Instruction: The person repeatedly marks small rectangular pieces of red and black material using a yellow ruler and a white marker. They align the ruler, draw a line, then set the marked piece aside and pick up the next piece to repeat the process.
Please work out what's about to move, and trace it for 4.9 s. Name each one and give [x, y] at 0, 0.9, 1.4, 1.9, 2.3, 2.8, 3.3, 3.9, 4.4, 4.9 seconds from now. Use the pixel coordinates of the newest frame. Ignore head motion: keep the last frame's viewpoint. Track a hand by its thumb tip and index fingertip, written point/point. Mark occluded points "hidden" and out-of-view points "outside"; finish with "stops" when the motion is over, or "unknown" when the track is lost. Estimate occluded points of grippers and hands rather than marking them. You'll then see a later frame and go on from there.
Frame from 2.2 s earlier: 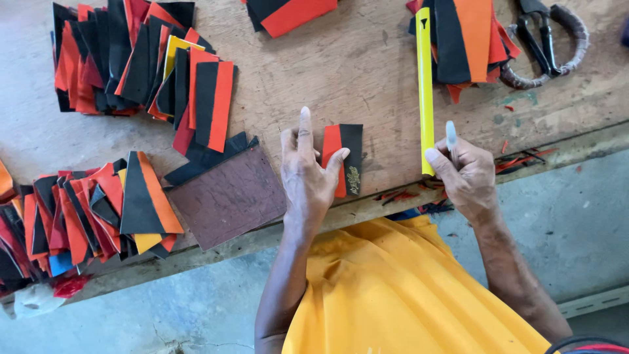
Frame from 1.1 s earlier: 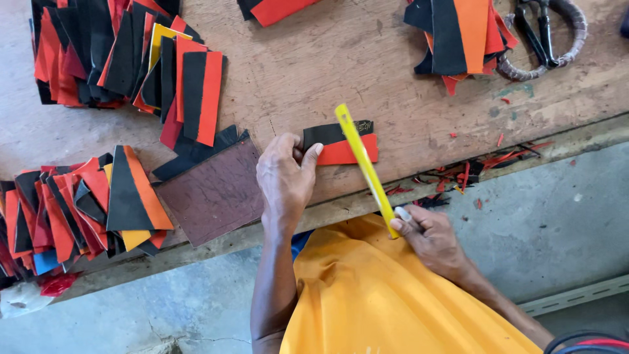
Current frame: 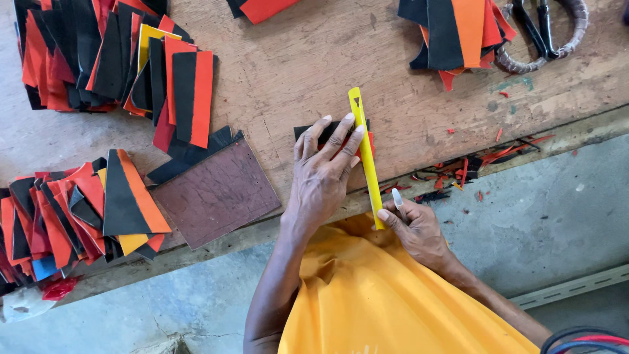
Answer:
yellow ruler: [367, 158] [367, 158] [368, 158] [366, 157] [363, 156] [360, 154] [360, 154] [361, 154] [363, 156] [461, 68]
white marker pen: [399, 204] [400, 202] [414, 190] [442, 143] [413, 144] [406, 155] [428, 178] [407, 145] [388, 190] [474, 124]
left hand: [358, 160]/[360, 128] [358, 160]/[361, 127] [356, 159]/[361, 126] [367, 158]/[360, 126] [364, 156]/[356, 123] [360, 153]/[353, 122] [361, 154]/[353, 124] [361, 154]/[355, 122] [365, 158]/[358, 124] [269, 139]/[257, 111]
right hand: [383, 214]/[380, 216] [382, 215]/[380, 216] [401, 208]/[389, 211] [400, 131]/[401, 125] [374, 128]/[376, 121] [369, 137]/[371, 132] [386, 159]/[386, 152] [370, 129]/[370, 123] [394, 208]/[388, 202] [449, 138]/[446, 145]

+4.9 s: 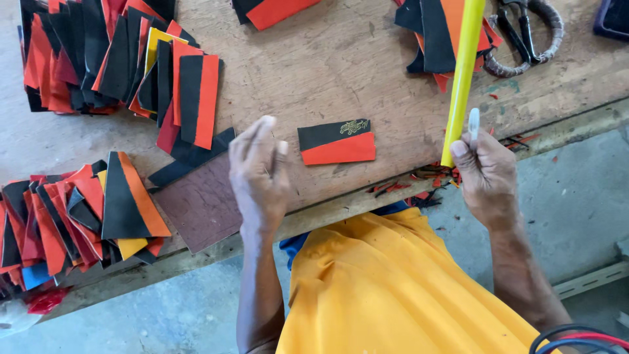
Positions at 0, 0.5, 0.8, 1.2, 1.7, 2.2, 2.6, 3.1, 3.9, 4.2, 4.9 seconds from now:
yellow ruler: [461, 79] [426, 101] [474, 67] [436, 64] [431, 66] [425, 55] [430, 57] [439, 62] [401, 133] [431, 117] [399, 130]
white marker pen: [474, 130] [441, 175] [473, 158] [432, 133] [425, 131] [433, 124] [440, 118] [450, 114] [420, 170] [448, 159] [430, 165]
red and black piece with gold logo: [337, 143] [349, 133] [423, 53] [457, 30] stops
plain red and black piece: [275, 10] [275, 10] [275, 10] [275, 10] outside [331, 125] [331, 125] [331, 125] [338, 134] [344, 134] [352, 110]
left hand: [282, 143]/[272, 115] [345, 124]/[335, 118] [403, 49]/[391, 51] outside outside [294, 79]/[294, 69] [228, 87]/[249, 78] [295, 96]/[292, 89] [331, 145]/[328, 108] [349, 146]/[327, 115] [356, 144]/[363, 120]
right hand: [451, 143]/[448, 150] [420, 170]/[425, 171] [438, 159]/[439, 157] [426, 138]/[424, 141] [422, 137]/[424, 142] [421, 131]/[424, 137] [419, 132]/[417, 132] [426, 135]/[421, 146] [409, 194]/[405, 199] [430, 180]/[424, 188] [413, 192]/[407, 197]

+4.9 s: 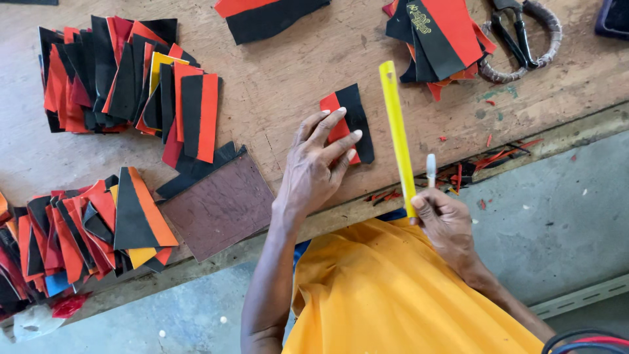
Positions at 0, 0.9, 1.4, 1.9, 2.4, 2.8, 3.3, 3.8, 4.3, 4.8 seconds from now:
yellow ruler: [399, 140] [368, 147] stops
white marker pen: [431, 174] [393, 182] [394, 185] [394, 184] [394, 187] [426, 191] [440, 130] [413, 92] stops
left hand: [352, 157]/[357, 134] [359, 151]/[356, 110] [358, 153]/[354, 110] [358, 152]/[355, 109] [353, 149]/[355, 110] [355, 149]/[356, 111] [370, 153]/[354, 109] stops
right hand: [415, 201]/[410, 207] [389, 210]/[384, 209] [388, 210]/[383, 210] [391, 206]/[383, 215] [392, 209]/[383, 213] [421, 202]/[400, 214] [398, 124]/[397, 117] [376, 88]/[374, 84] [371, 95]/[371, 93] [371, 90]/[370, 87]

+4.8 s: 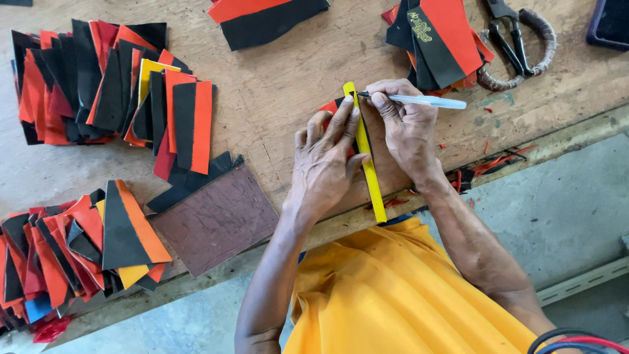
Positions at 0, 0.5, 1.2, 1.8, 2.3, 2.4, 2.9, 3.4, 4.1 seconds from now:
white marker pen: [413, 99] [414, 96] [422, 126] [421, 163] [424, 139] [418, 131] [414, 131] [431, 182] [408, 97]
right hand: [373, 95]/[372, 92] [374, 93]/[374, 91] [383, 122]/[381, 120] [381, 148]/[382, 147] [386, 127]/[383, 125] [382, 123]/[379, 121] [377, 120]/[375, 118] [389, 170]/[388, 168] [371, 92]/[370, 89]

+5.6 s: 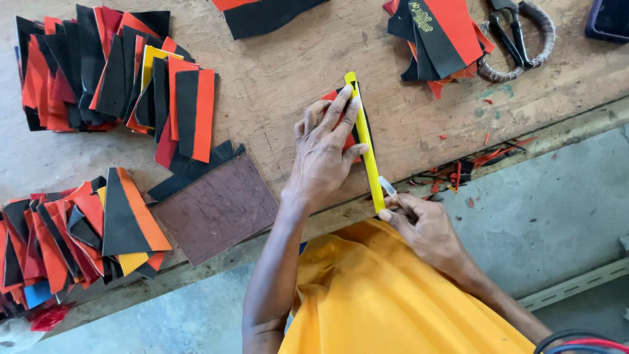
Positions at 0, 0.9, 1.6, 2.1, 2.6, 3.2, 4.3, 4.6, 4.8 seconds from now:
yellow ruler: [366, 144] [414, 75] [417, 77] [419, 91] [358, 161] [360, 153] [397, 117] stops
white marker pen: [390, 191] [463, 130] [459, 127] [456, 156] [396, 205] [405, 195] [441, 166] [445, 167] [448, 166]
plain red and black piece: [345, 125] [354, 129] [346, 132] [348, 135] [345, 138] stops
left hand: [365, 154]/[354, 99] [366, 118]/[369, 57] [323, 152]/[315, 144] [341, 135]/[332, 86] [340, 140]/[334, 103] [352, 156]/[348, 114] [324, 136]/[313, 100] [339, 141]/[308, 98] [330, 139]/[309, 121]
right hand: [385, 210]/[386, 206] [429, 148]/[427, 150] [427, 146]/[424, 146] [432, 173]/[431, 177] [383, 220]/[383, 223] [387, 213]/[385, 218] [419, 182]/[417, 186] stops

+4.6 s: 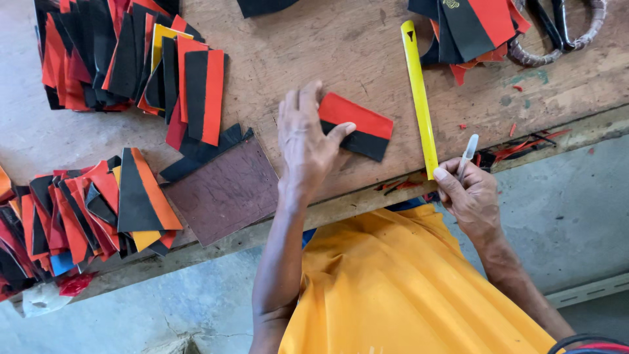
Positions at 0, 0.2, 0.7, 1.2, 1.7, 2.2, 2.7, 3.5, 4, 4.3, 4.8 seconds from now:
yellow ruler: [421, 100] [421, 99] [376, 145] [383, 143] [382, 141] [382, 141] [381, 142] [382, 142] [383, 142] [383, 142] [378, 141]
white marker pen: [467, 157] [470, 157] [420, 191] [418, 190] [413, 192] [411, 192] [408, 193] [411, 190] [427, 187] [506, 169] [442, 121]
left hand: [350, 127]/[317, 81] [340, 125]/[318, 106] [345, 136]/[317, 98] [384, 148]/[376, 103] [380, 151]/[379, 104] [379, 151]/[379, 105] [378, 151]/[379, 105] [381, 152]/[378, 106] [377, 149]/[376, 106] [381, 145]/[374, 107] [375, 142]/[371, 103]
right hand: [440, 170]/[438, 175] [441, 172]/[438, 176] [402, 209]/[401, 213] [401, 210]/[400, 213] [396, 211]/[396, 215] [395, 211]/[396, 216] [394, 212]/[393, 216] [397, 210]/[396, 216] [414, 204]/[405, 210] [453, 163]/[445, 162] [400, 111]/[401, 107]

